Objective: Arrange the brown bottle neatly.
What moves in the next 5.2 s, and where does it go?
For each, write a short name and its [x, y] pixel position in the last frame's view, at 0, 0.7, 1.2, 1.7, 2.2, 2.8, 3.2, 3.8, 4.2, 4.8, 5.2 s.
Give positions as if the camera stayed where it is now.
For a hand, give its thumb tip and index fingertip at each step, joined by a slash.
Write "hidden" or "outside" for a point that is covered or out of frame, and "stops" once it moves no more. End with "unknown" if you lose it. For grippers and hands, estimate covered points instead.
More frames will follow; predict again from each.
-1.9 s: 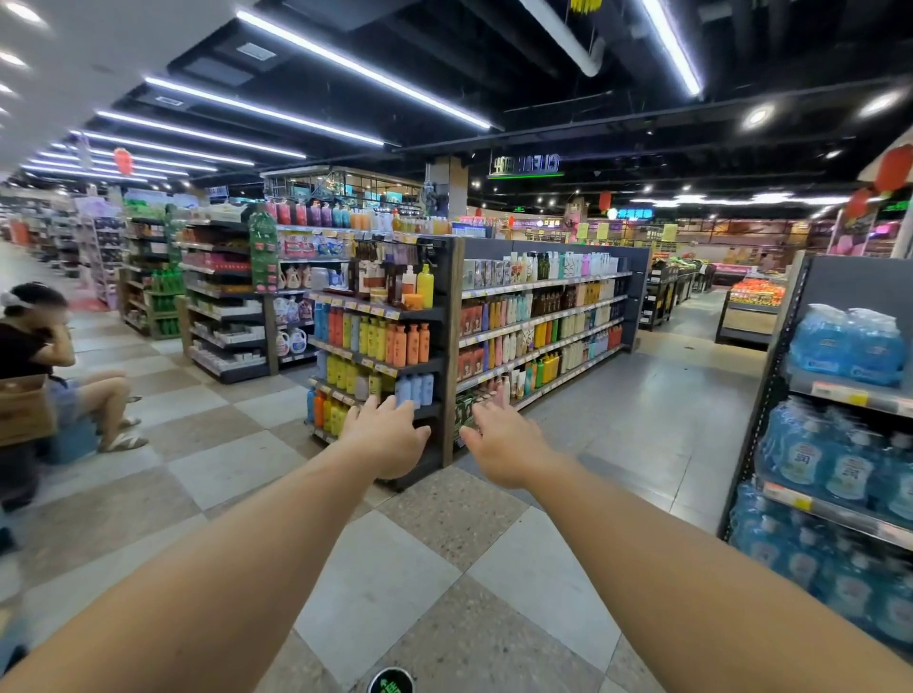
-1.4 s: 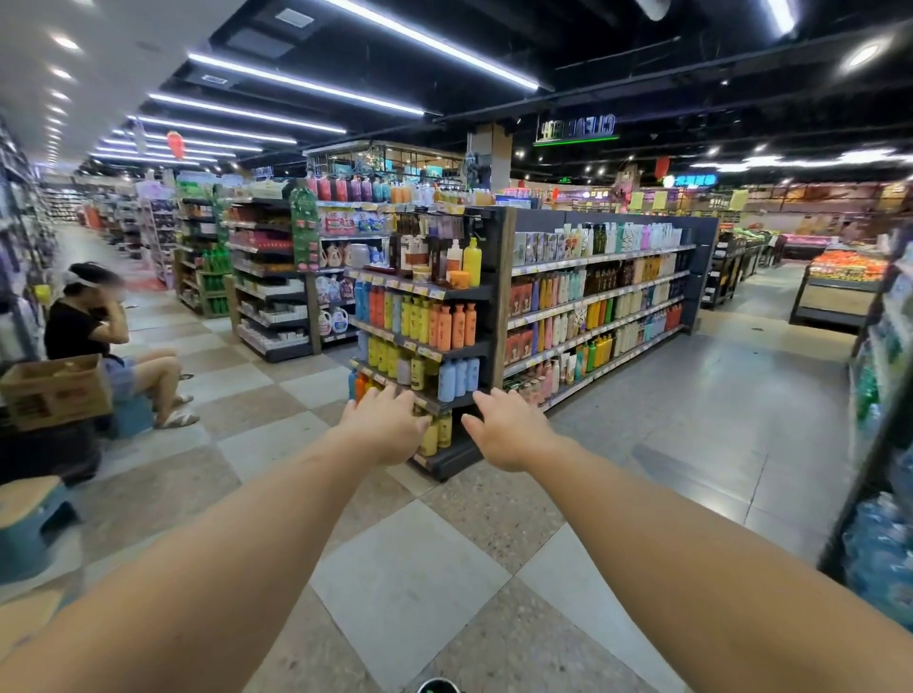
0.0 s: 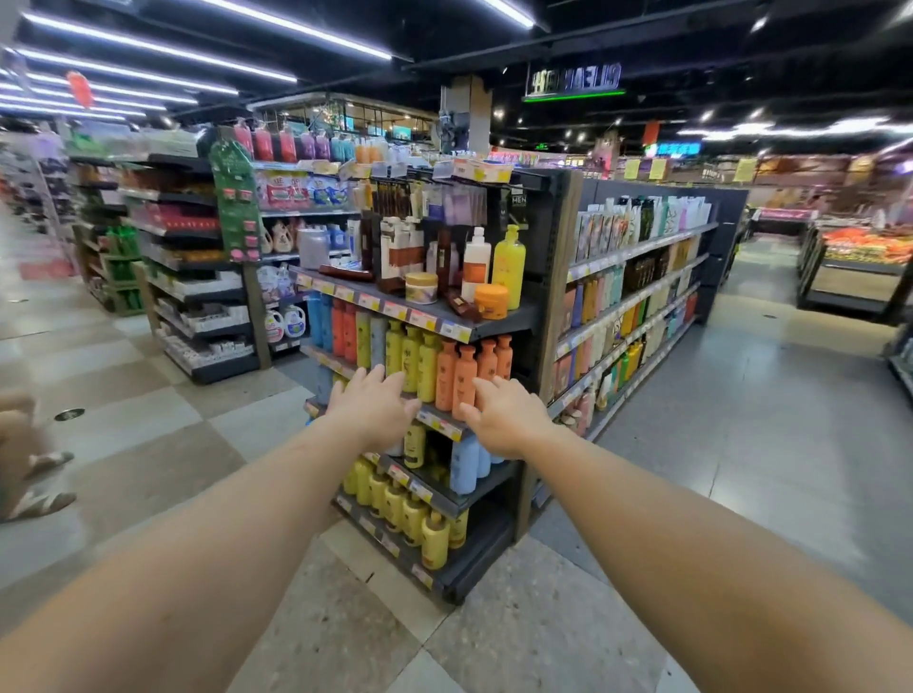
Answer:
brown bottle with yellow sticker: [344, 273] [344, 273] [344, 273] [344, 273] [344, 273] [344, 273] [344, 273] [344, 273] [341, 272] [338, 248] [353, 251]
left hand: [417, 395]/[400, 371] [388, 308]/[381, 292] [386, 287]/[378, 277] [371, 277]/[371, 266] [363, 276]/[364, 265] [354, 267]/[354, 257] [338, 267]/[341, 256] [333, 272]/[344, 260] [330, 277]/[344, 261] [332, 243]/[338, 225] [342, 260]/[350, 252]
right hand: [461, 401]/[475, 380] [414, 312]/[427, 303] [405, 288]/[416, 279] [396, 282]/[417, 270] [382, 274]/[400, 257] [368, 265]/[384, 249] [346, 264]/[362, 251] [343, 276]/[361, 264] [347, 280]/[361, 269] [346, 271]/[356, 263] [345, 269]/[354, 265]

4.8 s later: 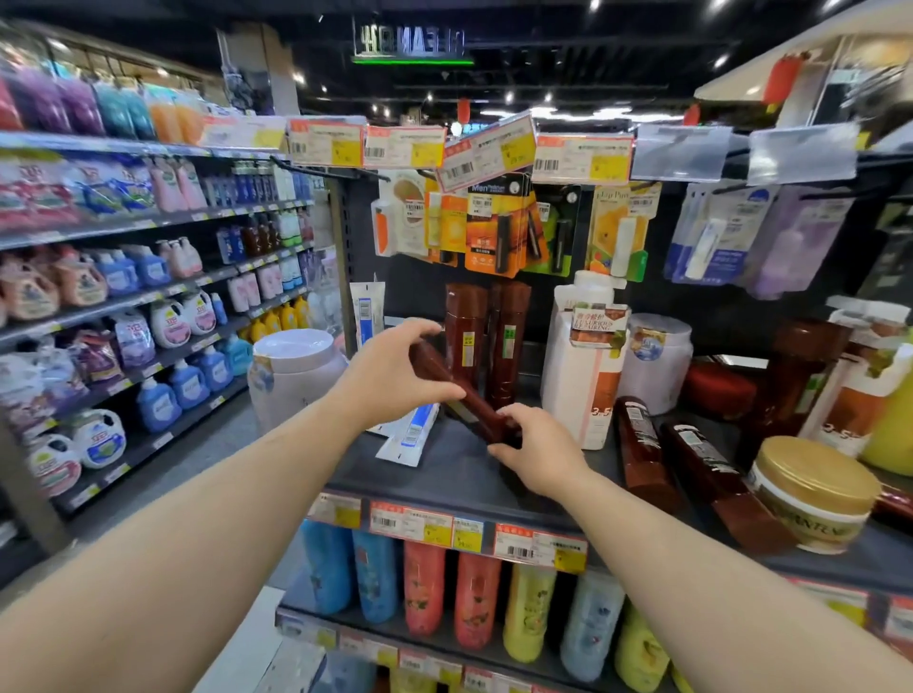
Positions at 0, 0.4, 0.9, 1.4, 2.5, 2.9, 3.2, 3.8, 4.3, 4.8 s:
brown bottle with yellow sticker: [459, 391] [498, 390] [466, 375] [455, 364] stops
brown bottle with green sticker: [642, 451] [642, 451] [642, 451] [642, 451] [642, 451] [642, 451] [646, 454] [639, 432] [580, 415] [521, 392]
left hand: [464, 391]/[443, 324] [476, 423]/[461, 383] [462, 416]/[461, 393] [453, 406]/[445, 381] [463, 431]/[453, 430] [604, 481]/[606, 440] [622, 485]/[664, 435] [645, 452]/[672, 409] [579, 357]/[595, 347] [494, 453]/[486, 431]
right hand: [485, 447]/[491, 412] [489, 446]/[490, 419] [463, 431]/[472, 407] [453, 426]/[460, 401] [510, 452]/[526, 421] [651, 483]/[663, 441] [707, 479]/[716, 434] [664, 496]/[673, 418] [571, 470]/[582, 438] [512, 454]/[525, 425]

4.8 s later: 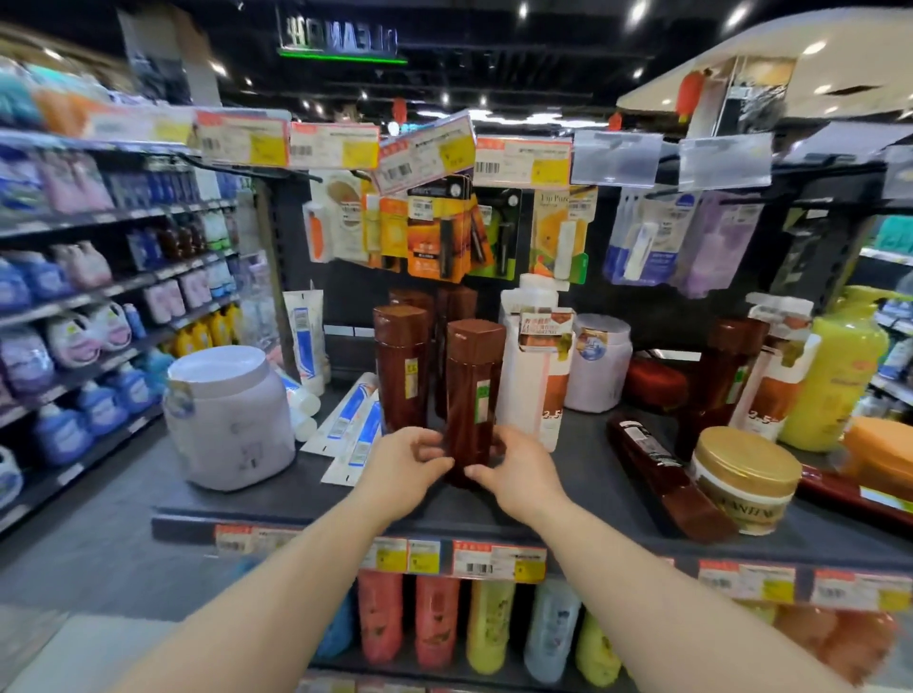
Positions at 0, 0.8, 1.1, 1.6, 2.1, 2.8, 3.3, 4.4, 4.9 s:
brown bottle with green sticker: [472, 400] [459, 375] [459, 372] [457, 371] [456, 373] [458, 312] stops
brown bottle with green sticker: [668, 477] [668, 477] [668, 477] [668, 477] [668, 477] [668, 477] [642, 486] [473, 409] [460, 400]
left hand: [447, 466]/[438, 443] [444, 471]/[435, 425] [444, 474]/[433, 428] [451, 467]/[443, 424] [454, 476]/[449, 437] [642, 494]/[672, 438] [594, 486]/[647, 452] [447, 489]/[452, 458] [451, 473]/[441, 448]
right hand: [466, 466]/[478, 434] [453, 436]/[466, 409] [452, 433]/[463, 407] [455, 436]/[463, 411] [456, 438]/[467, 406] [726, 465]/[721, 432] [683, 471]/[679, 423] [469, 472]/[471, 448] [457, 463]/[460, 435]

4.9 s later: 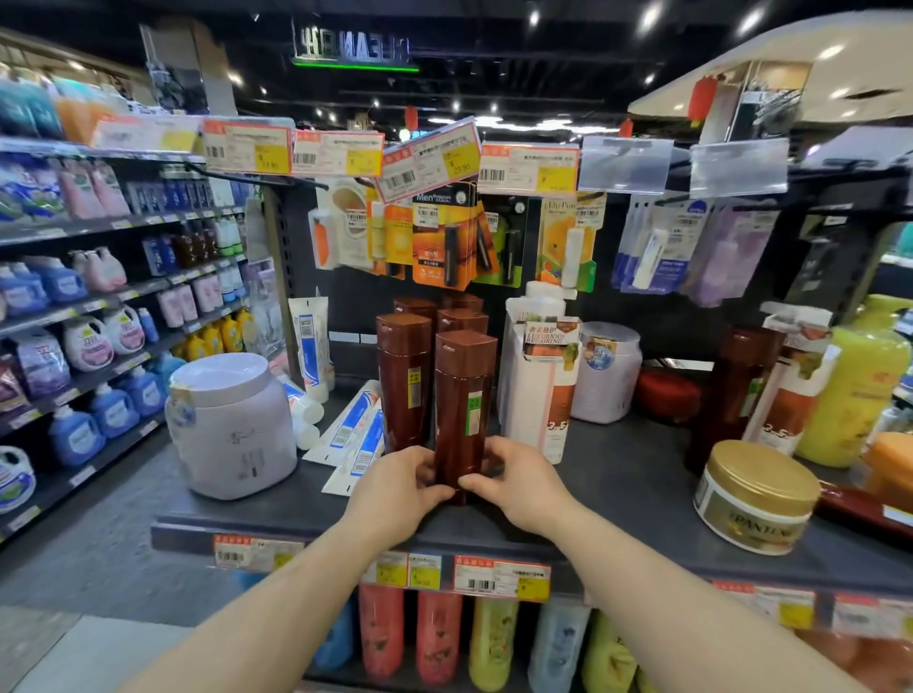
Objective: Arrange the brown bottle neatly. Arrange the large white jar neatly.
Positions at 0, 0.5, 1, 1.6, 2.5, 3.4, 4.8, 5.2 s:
brown bottle with yellow sticker: [870, 514] [870, 514] [870, 514] [870, 514] [887, 524] [709, 407] [585, 419] [568, 417]
left hand: [453, 486]/[443, 460] [454, 486]/[437, 459] [533, 501]/[507, 479] [863, 528]/[844, 480] [842, 527]/[855, 486] [736, 416]/[666, 306] [544, 497]/[546, 465] [531, 502]/[530, 463]
right hand: [459, 475]/[462, 447] [461, 475]/[467, 440] [545, 489]/[546, 445] [850, 533]/[847, 482] outside [783, 442]/[788, 392] [581, 440]/[583, 410] [558, 443]/[563, 410]

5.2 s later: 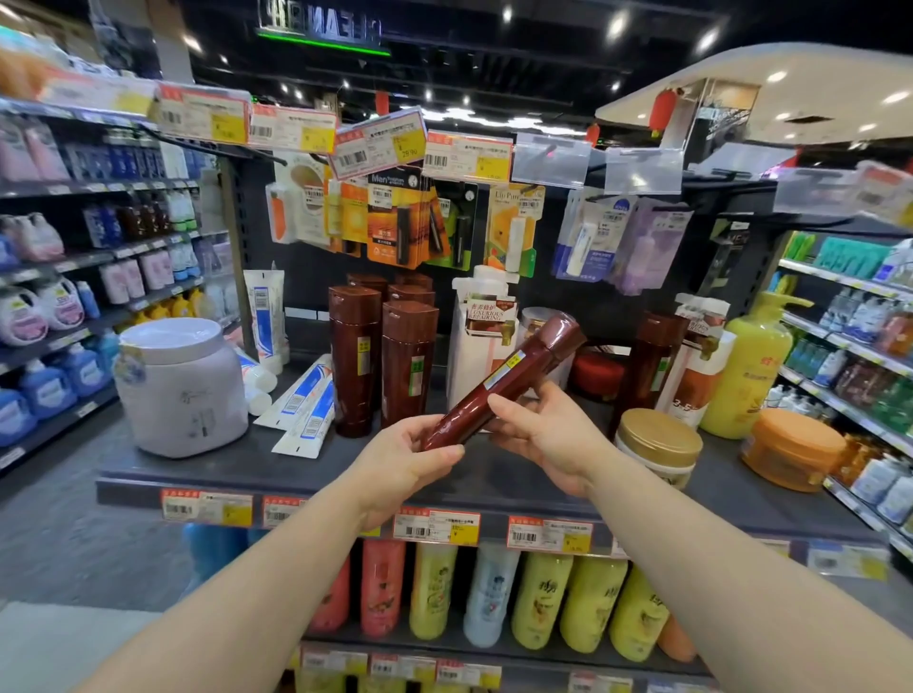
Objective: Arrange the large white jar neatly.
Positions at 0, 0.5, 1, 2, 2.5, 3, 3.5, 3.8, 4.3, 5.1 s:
brown bottle with yellow sticker: [499, 383] [417, 379] [293, 402] [351, 384] stops
left hand: [463, 456]/[465, 424] [385, 466]/[384, 419] [331, 465]/[320, 430] [358, 452]/[339, 423] [355, 455]/[342, 424] [356, 455]/[341, 424] [358, 450]/[328, 415] [366, 446]/[330, 429] [579, 455]/[548, 414] [663, 383]/[635, 347]
right hand: [487, 402]/[495, 377] [401, 406]/[408, 361] [399, 386]/[430, 359] [387, 446]/[408, 416] [387, 441]/[407, 416] [388, 440]/[411, 413] [407, 436]/[434, 408] [446, 435]/[458, 411] [594, 429]/[599, 405] [667, 405]/[685, 388]

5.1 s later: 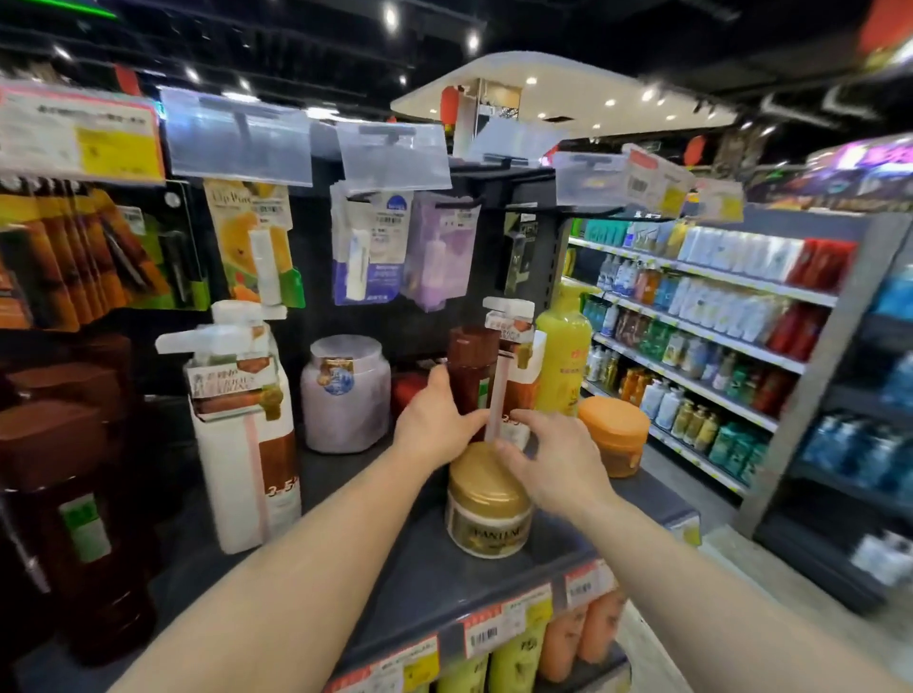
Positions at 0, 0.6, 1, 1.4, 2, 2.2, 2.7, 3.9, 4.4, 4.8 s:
brown bottle with green sticker: [471, 376] [391, 441] [257, 529] [81, 586] [87, 566] [88, 559] [92, 558] [40, 597] stops
left hand: [488, 406]/[452, 367] [410, 447]/[365, 401] [284, 542]/[227, 487] [30, 663]/outside outside outside outside outside outside outside
right hand: [496, 435]/[511, 406] [392, 475]/[404, 404] [249, 616]/[249, 525] outside/[93, 638] outside/[97, 646] outside/[100, 638] outside/[103, 633] outside outside outside

